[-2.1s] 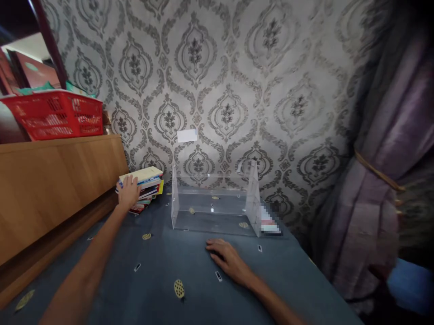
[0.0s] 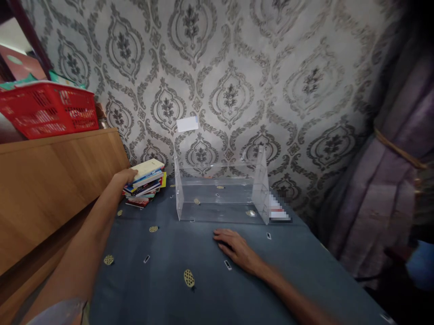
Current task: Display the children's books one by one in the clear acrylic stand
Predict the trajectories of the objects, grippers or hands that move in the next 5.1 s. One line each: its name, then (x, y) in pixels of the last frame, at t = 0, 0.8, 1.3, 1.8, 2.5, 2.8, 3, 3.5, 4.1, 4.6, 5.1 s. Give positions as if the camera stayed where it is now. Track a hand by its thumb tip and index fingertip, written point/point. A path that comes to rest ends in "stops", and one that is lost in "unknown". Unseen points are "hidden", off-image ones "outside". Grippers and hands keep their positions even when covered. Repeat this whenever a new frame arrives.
pale yellow paperback book: hidden (139, 173) (137, 176) (138, 196) (152, 242) (154, 252) (158, 257) (167, 261) stops
right hand: (219, 245)/(212, 240) (220, 245)/(212, 240) (220, 245)/(212, 239) (219, 245)/(211, 240) (219, 246)/(210, 240) (218, 246)/(210, 240) (218, 246)/(211, 241) (239, 228)/(233, 223) (259, 224)/(259, 213) (259, 226)/(259, 215) (224, 246)/(217, 244)

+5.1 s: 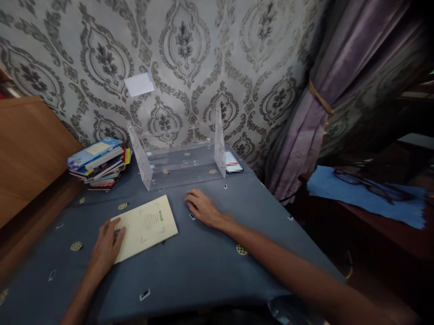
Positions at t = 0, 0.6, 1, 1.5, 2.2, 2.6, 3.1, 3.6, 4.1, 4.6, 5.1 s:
pale yellow paperback book: (142, 227) (182, 228) (181, 226) (191, 228) (208, 219) (210, 220) (206, 214) (204, 214) (203, 215) (204, 218) (205, 219)
left hand: (121, 228)/(119, 220) (170, 200)/(172, 194) (156, 223)/(153, 213) (172, 221)/(174, 210) (198, 204)/(200, 193) (197, 205)/(201, 195) stops
right hand: (189, 203)/(184, 203) (193, 201)/(190, 203) (193, 201)/(190, 203) (209, 212)/(202, 214) (217, 197)/(209, 193) (221, 194)/(215, 193) (216, 197)/(210, 190) (216, 198)/(209, 192) stops

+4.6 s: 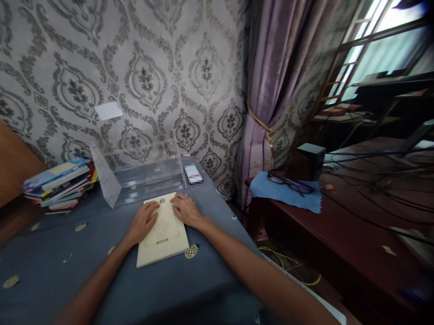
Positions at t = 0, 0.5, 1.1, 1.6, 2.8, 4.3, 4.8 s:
pale yellow paperback book: (161, 227) (162, 227) (164, 224) (165, 220) (165, 220) (159, 225) (150, 228)
right hand: (174, 207)/(169, 203) (174, 207)/(170, 203) (174, 202)/(168, 199) (174, 198)/(169, 196) (164, 201)/(160, 198) (172, 203)/(171, 202) (178, 197)/(181, 207)

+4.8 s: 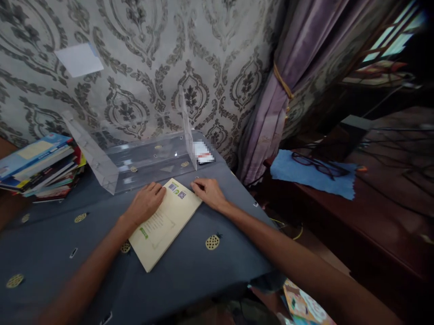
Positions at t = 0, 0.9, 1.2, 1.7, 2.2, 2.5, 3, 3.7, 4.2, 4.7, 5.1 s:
left hand: (164, 194)/(166, 196) (196, 207)/(192, 200) (195, 205)/(191, 206) stops

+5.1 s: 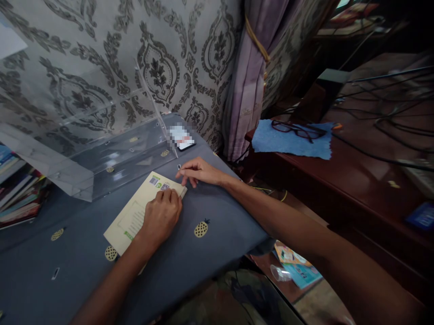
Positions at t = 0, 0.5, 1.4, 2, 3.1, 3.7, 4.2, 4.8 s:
left hand: (177, 197)/(175, 198) (179, 198)/(175, 198) (151, 183)/(157, 175) (157, 190)/(169, 179) (167, 196)/(182, 186) (153, 182)/(162, 173) stops
right hand: (178, 173)/(175, 179) (178, 178)/(177, 184) (178, 182)/(179, 188) (178, 181)/(179, 188) (186, 205)/(182, 204) (168, 180)/(164, 183) (169, 191)/(162, 190) (172, 250)/(158, 220)

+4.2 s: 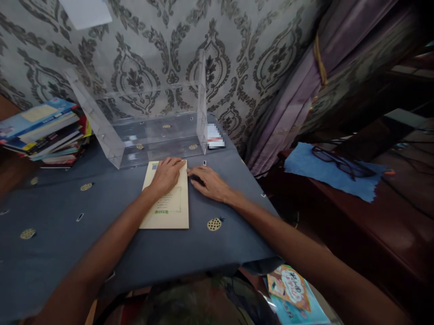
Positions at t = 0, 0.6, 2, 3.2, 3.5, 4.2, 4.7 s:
left hand: (177, 169)/(186, 162) (176, 169)/(186, 162) (188, 221)/(196, 202) (188, 219)/(191, 207) (186, 216)/(191, 208) (185, 214)/(190, 207) (182, 222)/(189, 215)
right hand: (193, 181)/(186, 177) (184, 233)/(179, 202) (188, 222)/(190, 206) (197, 213)/(187, 204) (202, 210)/(189, 202) (202, 210)/(189, 202) (203, 222)/(186, 218)

